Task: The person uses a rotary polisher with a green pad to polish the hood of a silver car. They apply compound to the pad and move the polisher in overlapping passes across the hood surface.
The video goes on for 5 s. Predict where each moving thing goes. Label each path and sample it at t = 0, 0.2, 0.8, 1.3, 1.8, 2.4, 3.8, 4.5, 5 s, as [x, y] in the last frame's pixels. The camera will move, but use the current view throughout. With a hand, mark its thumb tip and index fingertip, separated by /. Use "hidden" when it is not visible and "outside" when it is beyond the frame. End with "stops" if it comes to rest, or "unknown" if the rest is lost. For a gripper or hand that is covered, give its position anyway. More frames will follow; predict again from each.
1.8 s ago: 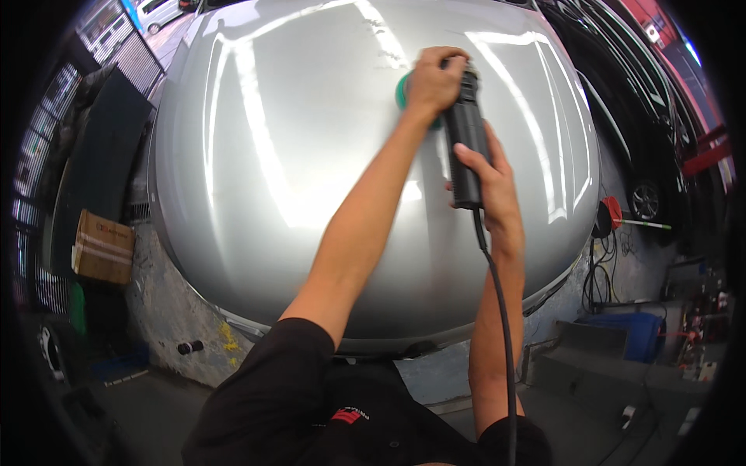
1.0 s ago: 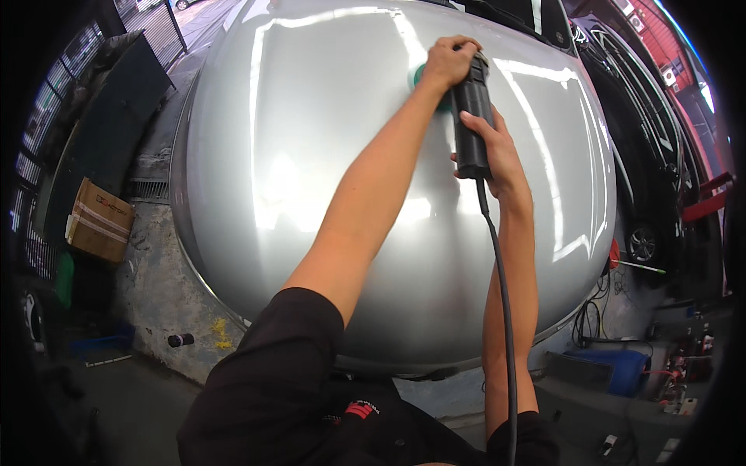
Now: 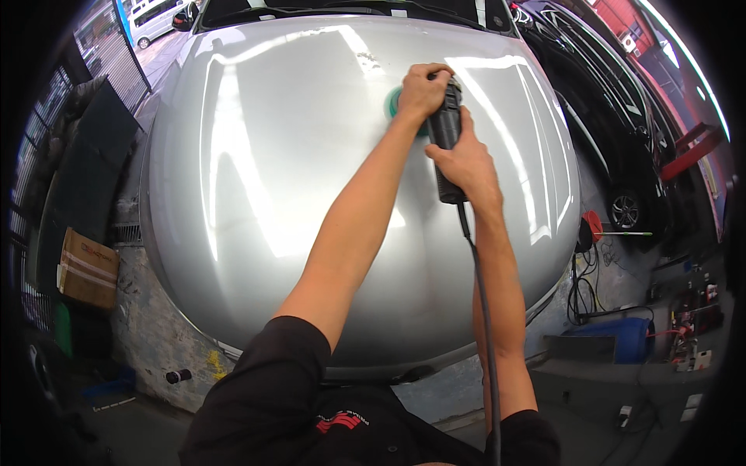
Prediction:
black corded polisher with green pad: [443, 126] [457, 116] [470, 65] [470, 39] [422, 17] [358, 9] [338, 5] [348, 9] [380, 8]
left hand: [445, 73]/[450, 72] [441, 66]/[433, 58] [219, 285]/[202, 266] [221, 306]/[199, 288] [228, 307]/[206, 288] [240, 311]/[214, 293] [242, 305]/[224, 289] [242, 308]/[221, 291] [242, 302]/[223, 285]
right hand: [431, 153]/[469, 112] [446, 142]/[481, 106] [461, 78]/[484, 64] [461, 37]/[472, 43] [408, 14]/[421, 19] [341, 11]/[357, 10] [325, 13]/[344, 6] [334, 16]/[350, 12] [368, 15]/[386, 6]

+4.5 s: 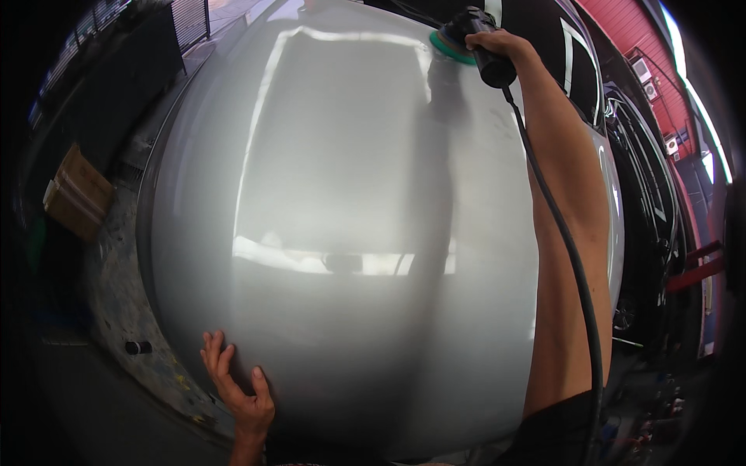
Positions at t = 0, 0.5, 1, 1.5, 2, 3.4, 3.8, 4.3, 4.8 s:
black corded polisher with green pad: [481, 44] [515, 61] [540, 70] [557, 84] [560, 88] [536, 62] [535, 67] [508, 44] [559, 88]
left hand: [253, 370]/[232, 346] [257, 369]/[236, 344] [242, 361]/[225, 336] [234, 368]/[216, 345] [237, 366]/[205, 342] [260, 339]/[237, 312] [241, 370]/[221, 344] [235, 363]/[219, 340] [234, 363]/[215, 339]
right hand: [466, 45]/[479, 48] [504, 64]/[518, 61] [533, 74]/[549, 69] [551, 90]/[562, 84] [551, 92]/[559, 95] [525, 68]/[542, 71] [524, 67]/[540, 63] [492, 49]/[526, 37] [555, 93]/[568, 85]

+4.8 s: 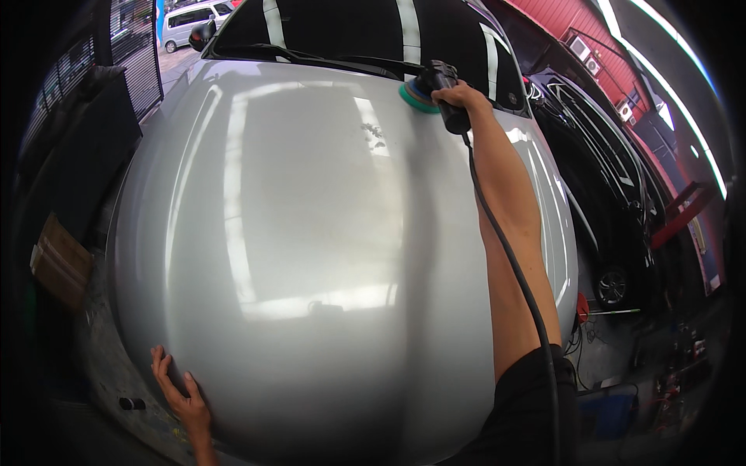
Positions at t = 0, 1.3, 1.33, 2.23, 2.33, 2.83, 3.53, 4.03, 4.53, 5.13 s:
black corded polisher with green pad: [443, 93] [380, 94] [351, 94] [343, 95] [345, 99] [419, 119] [495, 156] [478, 164] [419, 144] [374, 135]
left hand: [182, 374]/[168, 356] [615, 137]/[618, 98] [647, 211]/[651, 149] unknown
right hand: [434, 101]/[456, 87] [362, 102]/[396, 81] [354, 100]/[388, 79] [329, 112]/[367, 78] [334, 117]/[373, 84] [404, 133]/[440, 106] [487, 170]/[512, 148] [466, 180]/[502, 154] [401, 163]/[448, 131] [356, 161]/[403, 116]

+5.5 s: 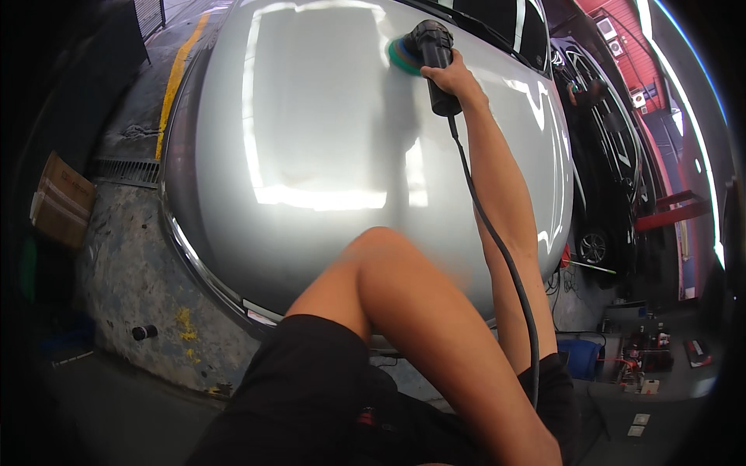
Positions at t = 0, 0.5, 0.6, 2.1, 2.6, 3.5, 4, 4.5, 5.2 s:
black corded polisher with green pad: [435, 61] [428, 62] [428, 65] [515, 140] [539, 164] [520, 171] [513, 169] [510, 168] [503, 165]
left hand: outside [422, 24]/[420, 20] [402, 11]/[399, 5] [518, 91]/[517, 89] [546, 120]/[544, 116] [531, 124]/[530, 120] [523, 118]/[522, 114] [518, 115]/[518, 111] [504, 104]/[506, 103]
right hand: [425, 75]/[456, 52] [415, 76]/[447, 53] [411, 78]/[443, 53] [532, 157]/[526, 144] [554, 179]/[547, 168] [535, 189]/[531, 174] [528, 187]/[525, 171] [523, 188]/[517, 173] [522, 205]/[518, 174]

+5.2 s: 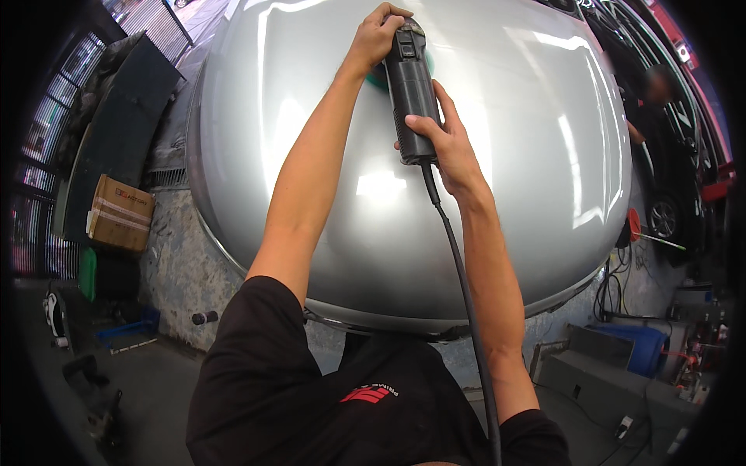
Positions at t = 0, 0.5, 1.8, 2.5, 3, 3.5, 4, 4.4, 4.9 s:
black corded polisher with green pad: [410, 84] [405, 87] [416, 93] [428, 94] [435, 94] [457, 98] [479, 103] [494, 107] [509, 113]
left hand: [397, 19]/[407, 17] [394, 20]/[405, 18] [405, 26]/[416, 24] [421, 26]/[432, 24] [433, 25]/[445, 24] [460, 31]/[470, 31] [482, 36]/[490, 36] [495, 41]/[503, 41] [512, 49]/[519, 49]
right hand: [409, 119]/[433, 87] [405, 118]/[428, 91] [413, 126]/[439, 101] [428, 124]/[450, 102] [433, 124]/[457, 103] [458, 127]/[478, 106] [485, 133]/[497, 113] [501, 138]/[511, 117] [519, 145]/[525, 123]

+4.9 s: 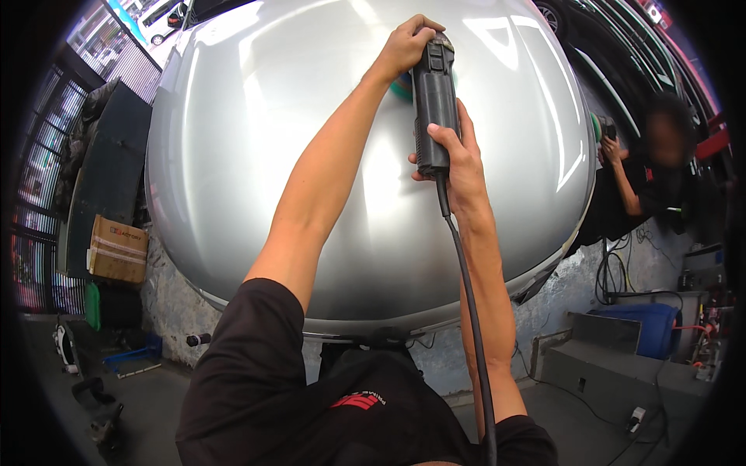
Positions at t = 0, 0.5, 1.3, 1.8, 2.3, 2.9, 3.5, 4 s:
black corded polisher with green pad: [434, 98] [451, 97] [459, 75] [475, 61] [467, 35] [447, 12] outside outside
left hand: [431, 33]/[442, 31] [447, 32]/[457, 30] [397, 0]/outside [266, 188]/[266, 162] [280, 265]/[262, 243] [279, 274]/[268, 256] [279, 288]/[269, 271] [278, 296]/[268, 281]
right hand: [433, 127]/[452, 104] [446, 126]/[466, 106] [455, 111]/[485, 80] [472, 92]/[502, 73] [463, 60]/[492, 50] [444, 31]/[471, 28] [448, 10]/[468, 13] outside/[453, 1]

